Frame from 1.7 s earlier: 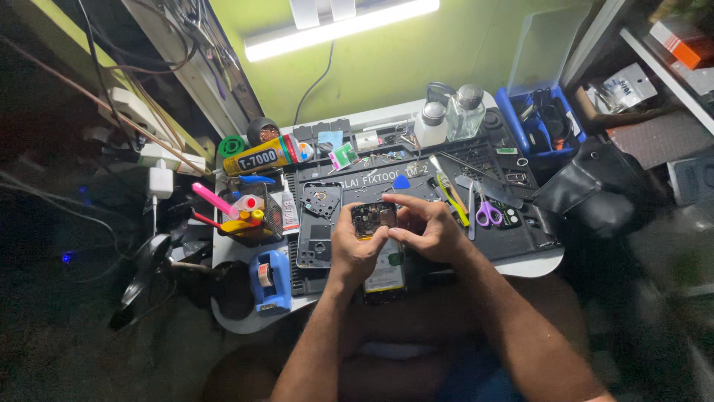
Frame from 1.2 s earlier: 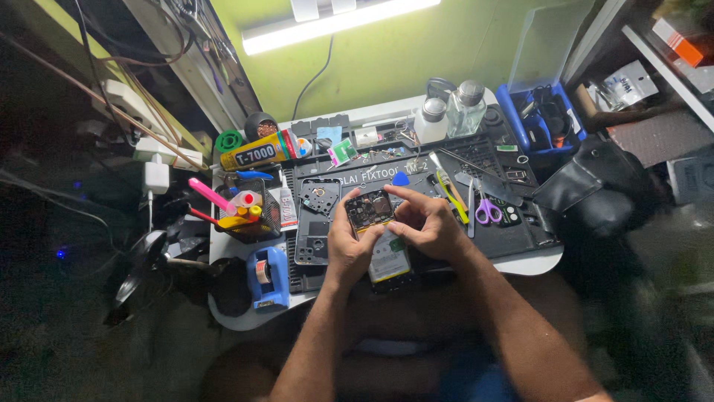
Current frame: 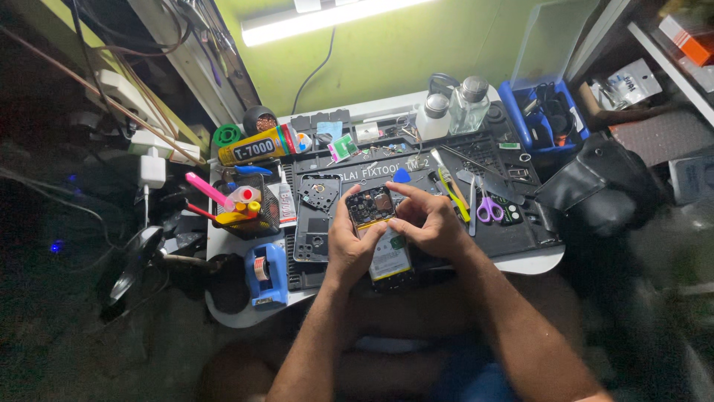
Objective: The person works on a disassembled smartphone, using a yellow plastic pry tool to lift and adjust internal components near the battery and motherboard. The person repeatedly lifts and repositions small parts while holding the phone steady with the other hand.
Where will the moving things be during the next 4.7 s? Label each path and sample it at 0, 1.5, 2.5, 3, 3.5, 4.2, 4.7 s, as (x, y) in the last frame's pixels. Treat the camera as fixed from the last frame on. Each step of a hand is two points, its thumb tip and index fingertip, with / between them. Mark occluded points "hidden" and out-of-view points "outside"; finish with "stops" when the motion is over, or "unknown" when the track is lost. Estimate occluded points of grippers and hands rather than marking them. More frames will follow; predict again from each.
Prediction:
opened smartphone with exposed battery: (380, 238) (382, 241) (378, 228) (447, 184) (395, 221) (406, 220) (405, 221)
yellow plastic pry tool: (454, 195) (454, 195) (454, 195) hidden hidden (452, 188) (468, 174)
left hand: (386, 226)/(358, 187) (382, 231)/(354, 185) (379, 221)/(346, 189) (405, 246)/(408, 236) (417, 276)/(416, 264) (414, 248)/(399, 193) (417, 248)/(396, 192)
right hand: (390, 223)/(386, 191) (392, 217)/(391, 191) (375, 272)/(400, 211) (446, 224)/(463, 167) (423, 246)/(408, 195) (458, 198)/(453, 192) (473, 191)/(467, 182)

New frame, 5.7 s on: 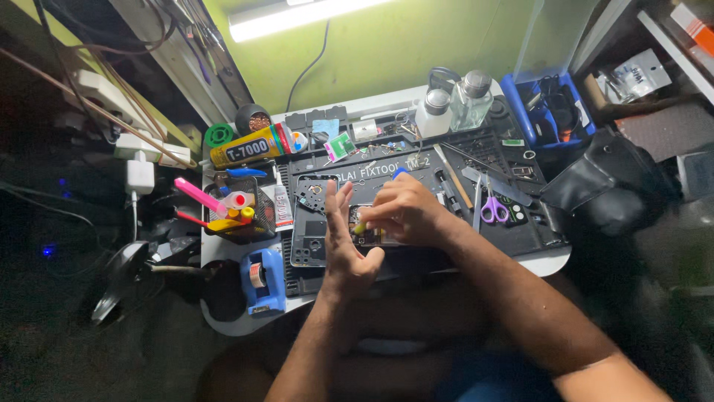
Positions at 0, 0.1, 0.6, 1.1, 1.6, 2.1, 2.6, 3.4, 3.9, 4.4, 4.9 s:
dark gray phone back frame: (312, 221) (312, 221) (312, 221) (312, 221) (318, 211) (320, 212) (346, 176) (346, 183) stops
left hand: (370, 251)/(326, 183) (371, 253)/(327, 184) (370, 251)/(323, 186) (381, 251)/(350, 183) (347, 250)/(342, 217) (333, 249)/(315, 207) (345, 210)/(335, 152) (331, 222)/(343, 180) (378, 266)/(347, 199) (378, 260)/(351, 204) (384, 261)/(352, 205)

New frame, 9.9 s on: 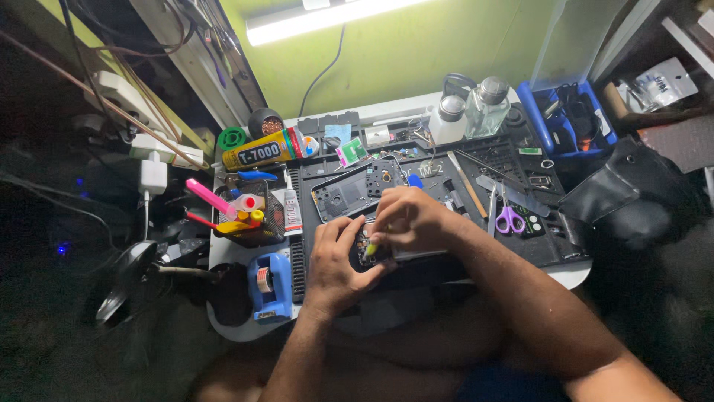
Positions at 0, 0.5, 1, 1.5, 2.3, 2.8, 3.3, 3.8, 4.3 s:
yellow plastic pry tool: (371, 248) (372, 248) (376, 255) (377, 245) (377, 236) (375, 229) (373, 221) (371, 222) (368, 228)
right hand: (372, 240)/(379, 239) (370, 239)/(379, 238) (373, 246)/(382, 245) (376, 236)/(385, 236) (375, 228)/(382, 229) (375, 218)/(380, 220) (376, 212)/(379, 214) (374, 215)/(377, 214) (372, 221)/(377, 221)

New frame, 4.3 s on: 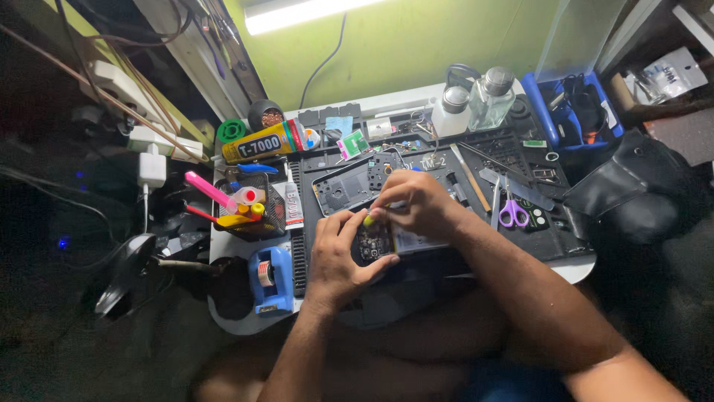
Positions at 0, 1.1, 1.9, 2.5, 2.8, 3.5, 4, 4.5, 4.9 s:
yellow plastic pry tool: (369, 220) (367, 228) (368, 242) (370, 230) (371, 242) (371, 220) (368, 223) (370, 221) (373, 228)
right hand: (373, 213)/(378, 213) (371, 219)/(376, 219) (373, 233)/(378, 234) (369, 222)/(376, 222) (371, 233)/(378, 234) (375, 210)/(377, 212) (372, 216)/(377, 216) (375, 214)/(380, 213) (374, 221)/(380, 219)

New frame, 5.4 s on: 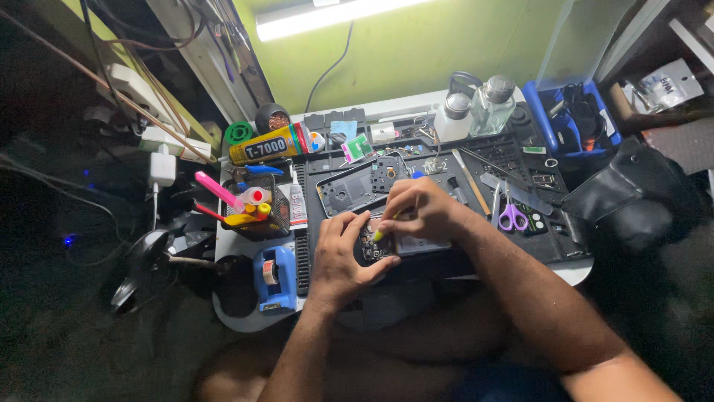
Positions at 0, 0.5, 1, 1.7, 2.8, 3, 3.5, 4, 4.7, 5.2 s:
yellow plastic pry tool: (378, 234) (386, 223) (387, 238) (396, 205) (401, 207) stops
left hand: (397, 262)/(369, 214) (397, 261)/(367, 213) (395, 263)/(367, 214) (396, 261)/(389, 248) (406, 261)/(382, 235) (407, 260)/(383, 239) (406, 260)/(385, 255) (407, 260)/(384, 251) (406, 259)/(390, 227) (403, 254)/(387, 229)
right hand: (381, 221)/(387, 220) (384, 214)/(394, 214) (385, 231)/(393, 230) (392, 193)/(400, 196) (392, 192)/(400, 197) (392, 190)/(401, 196) (391, 190)/(399, 194) (388, 197)/(395, 199) stops

